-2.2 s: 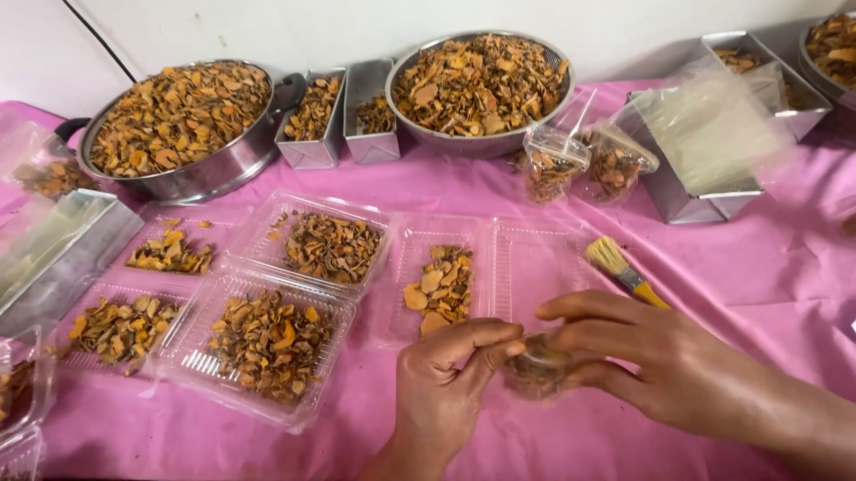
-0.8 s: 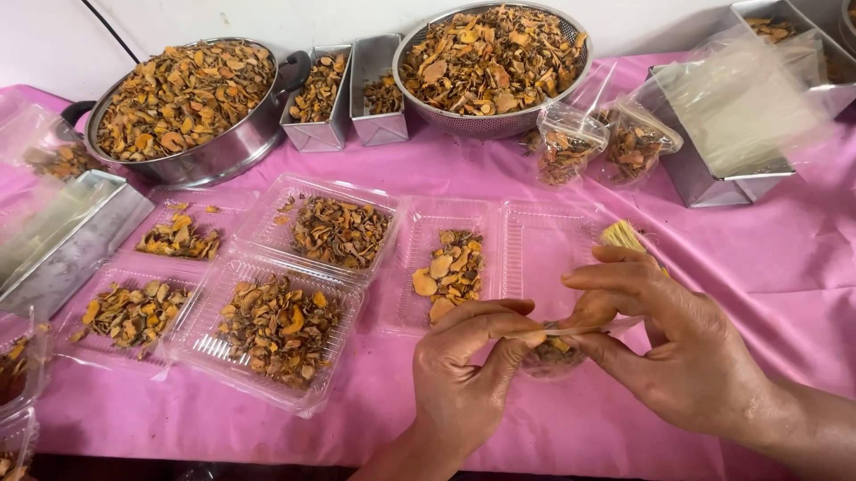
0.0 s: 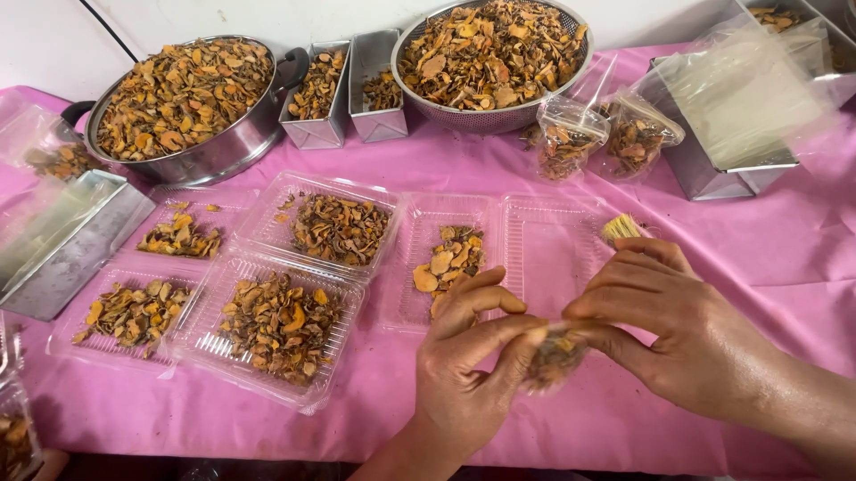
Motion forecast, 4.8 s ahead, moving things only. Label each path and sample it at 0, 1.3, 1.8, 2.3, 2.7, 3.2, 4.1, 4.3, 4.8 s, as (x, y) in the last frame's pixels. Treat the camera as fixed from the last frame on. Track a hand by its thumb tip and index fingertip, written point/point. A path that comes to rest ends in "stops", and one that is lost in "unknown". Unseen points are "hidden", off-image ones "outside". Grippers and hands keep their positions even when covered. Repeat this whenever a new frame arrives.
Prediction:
small zip bag of dried turmeric slices: (552, 355) (685, 180) (672, 183) stops
clear clamshell container with one half of turmeric slices: (502, 265) (493, 273) (502, 288) (513, 307) (531, 320) (530, 328) (538, 309) (556, 308) (528, 302)
clear clamshell container with both halves of turmeric slices: (302, 266) (302, 266) (302, 266) (287, 265) (277, 220) (270, 215) (280, 216) stops
yellow-handled paintbrush: (634, 247) (634, 247) (634, 247) (634, 247) (634, 247) (634, 247) (667, 275) (663, 276) (694, 273)
left hand: (535, 331)/(541, 323) (515, 370)/(515, 320) (523, 376)/(540, 348) (537, 417)/(545, 396) (561, 422)/(564, 406) (551, 418)/(561, 402) (462, 412)/(480, 378) (472, 405)/(500, 375) (452, 397)/(493, 361)
right hand: (572, 334)/(564, 330) (725, 158)/(732, 168) (536, 317)/(520, 281) (380, 342)/(341, 337) (351, 285)/(320, 269) (387, 265)/(328, 265) (697, 304)/(694, 294) (695, 304)/(692, 299) (740, 312)/(717, 280)

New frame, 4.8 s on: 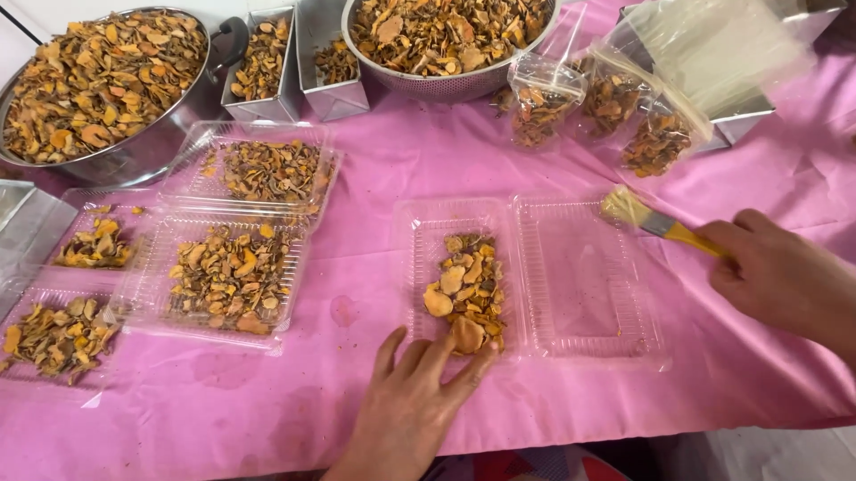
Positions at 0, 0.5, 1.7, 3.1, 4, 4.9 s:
clear clamshell container with one half of turmeric slices: (519, 282) (588, 293) (576, 293) stops
yellow-handled paintbrush: (682, 234) (662, 263) (580, 294) (681, 257) (597, 277) (641, 201)
left hand: (448, 388)/(488, 347) (537, 378)/(564, 344) (470, 346)/(436, 285) (529, 343)/(537, 345) (498, 287)/(502, 277) (501, 281)/(507, 264)
right hand: (725, 267)/(700, 237) (711, 282)/(665, 252) (684, 294)/(606, 275) (787, 293)/(731, 256) (658, 262)/(661, 253) (755, 174)/(729, 169)

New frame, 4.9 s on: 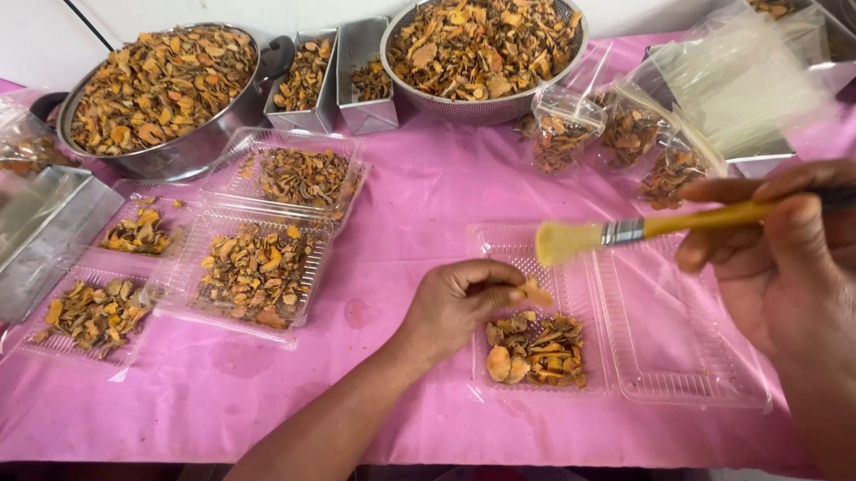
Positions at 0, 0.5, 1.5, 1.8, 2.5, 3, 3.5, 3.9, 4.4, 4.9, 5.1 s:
yellow-handled paintbrush: (662, 226) (630, 256) (671, 258) (638, 309) (664, 286) (665, 292) (694, 278) (674, 290) (693, 297) (711, 308) (678, 354)
round dried turmeric slice: (534, 291) (527, 271) (499, 261) (499, 261) hidden hidden hidden hidden hidden hidden hidden
narrow dried turmeric slice: hidden hidden hidden hidden (526, 317) (536, 311) (551, 304) (515, 250) (522, 272) stops
left hand: (520, 296)/(527, 281) (513, 274)/(519, 262) (493, 330)/(509, 340) (525, 312)/(530, 315) (478, 265)/(492, 267) (493, 329)/(509, 346) (545, 318)/(546, 307) (498, 258)/(506, 258) (528, 347)/(532, 367) (505, 352)/(532, 360) (530, 344)/(547, 349)
right hand: (774, 210)/(750, 203) (699, 221)/(690, 217) (758, 236)/(740, 227) (731, 328)/(698, 305) (742, 284)/(740, 272) (737, 289)/(735, 277) (786, 306)/(726, 277) (777, 280)/(750, 268) (794, 297)/(777, 279) (829, 319)/(803, 298) (813, 397)/(781, 366)

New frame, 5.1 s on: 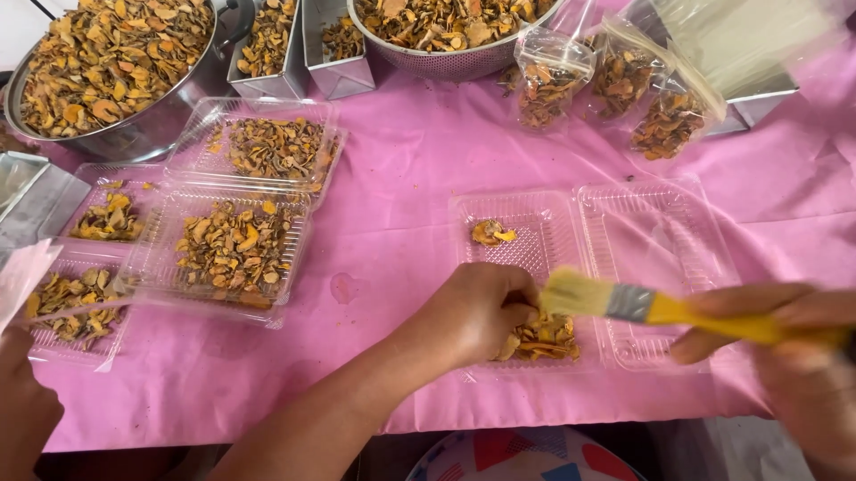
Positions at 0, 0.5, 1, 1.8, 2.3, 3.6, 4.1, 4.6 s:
yellow-handled paintbrush: (673, 310) (650, 324) (650, 294) (612, 250) (625, 255) (668, 325) (650, 315) (654, 285)
left hand: (521, 309)/(539, 313) (516, 298)/(526, 294) (476, 225)/(489, 227) (477, 324)/(495, 339) (499, 330)/(505, 344) (504, 313)/(541, 292) (521, 292)/(534, 252) (502, 222)/(511, 201)
right hand: (814, 346)/(781, 315) (744, 324)/(723, 306) (727, 312)/(717, 289) (643, 263)/(642, 244) (676, 278)/(675, 253) (781, 358)/(758, 336) (745, 340)/(728, 317) (739, 304)/(727, 288)

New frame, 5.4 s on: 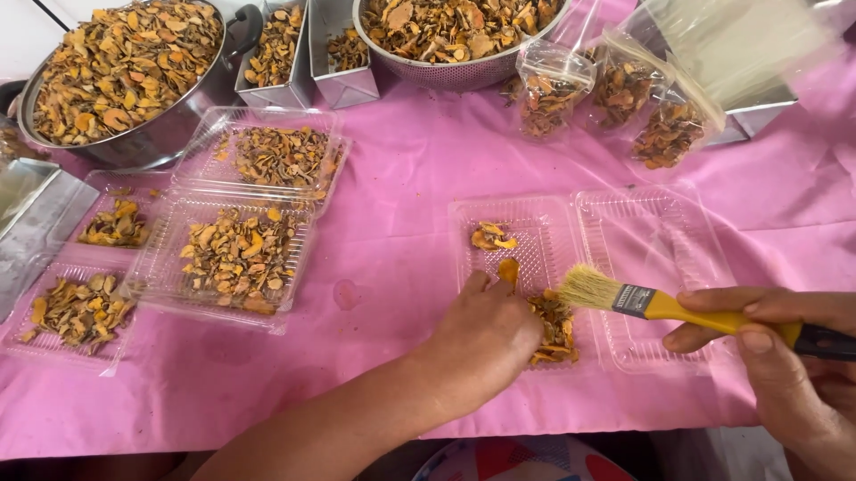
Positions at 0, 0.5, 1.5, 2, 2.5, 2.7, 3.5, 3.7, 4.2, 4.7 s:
yellow-handled paintbrush: (671, 309) (682, 316) (667, 292) (686, 271) (673, 293) (669, 297) (690, 269) (685, 274) (668, 287) (698, 294)
small oval dried turmeric slice: (508, 271) (533, 278) (538, 248) stops
left hand: (502, 341)/(505, 352) (524, 279)/(530, 279) (493, 283)/(501, 288) (526, 227)/(517, 231) (485, 329)/(506, 327) (475, 347)/(487, 326) (517, 243)/(512, 255) (491, 231)/(500, 237) (461, 333)/(479, 341) (525, 297)/(530, 306)
right hand: (757, 327)/(743, 314) (797, 367)/(776, 341) (742, 335)/(741, 309) (767, 310)/(770, 289) (741, 341)/(747, 315) (736, 347)/(741, 323) (759, 312)/(769, 295) (751, 316)/(759, 297) (728, 337)/(735, 315) (771, 354)/(712, 311)

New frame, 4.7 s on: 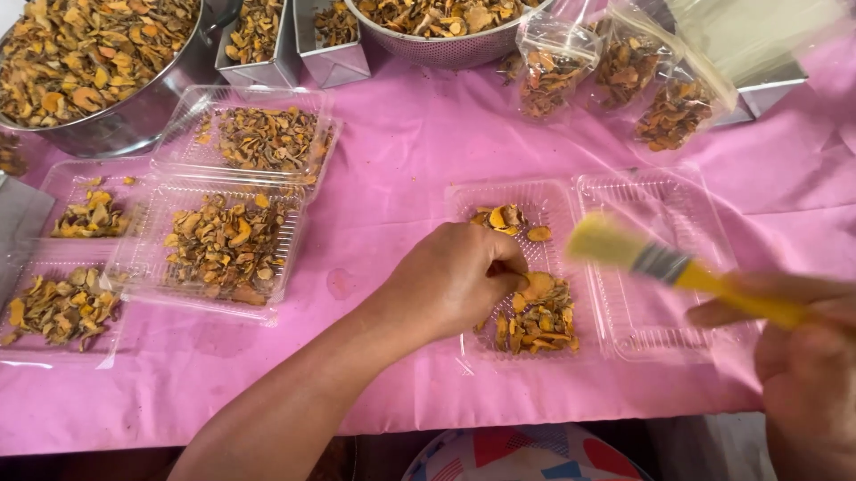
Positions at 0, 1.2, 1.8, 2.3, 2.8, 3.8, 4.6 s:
yellow-handled paintbrush: (702, 278) (696, 279) (633, 344) (684, 291) (692, 294) (697, 272) (690, 288)
pointed dried turmeric slice: (536, 285) (519, 202) stops
left hand: (527, 283)/(532, 292) (500, 320)/(517, 325) (527, 270)/(530, 254) (451, 220)/(473, 220) (503, 333)/(514, 343) (507, 248)/(526, 225) (521, 330)/(526, 341)
right hand: (777, 338)/(716, 294) (811, 321)/(791, 297) (738, 394)/(722, 356) (795, 333)/(782, 307) (805, 341)/(791, 316) (789, 323)/(796, 310) (776, 343)/(781, 328)

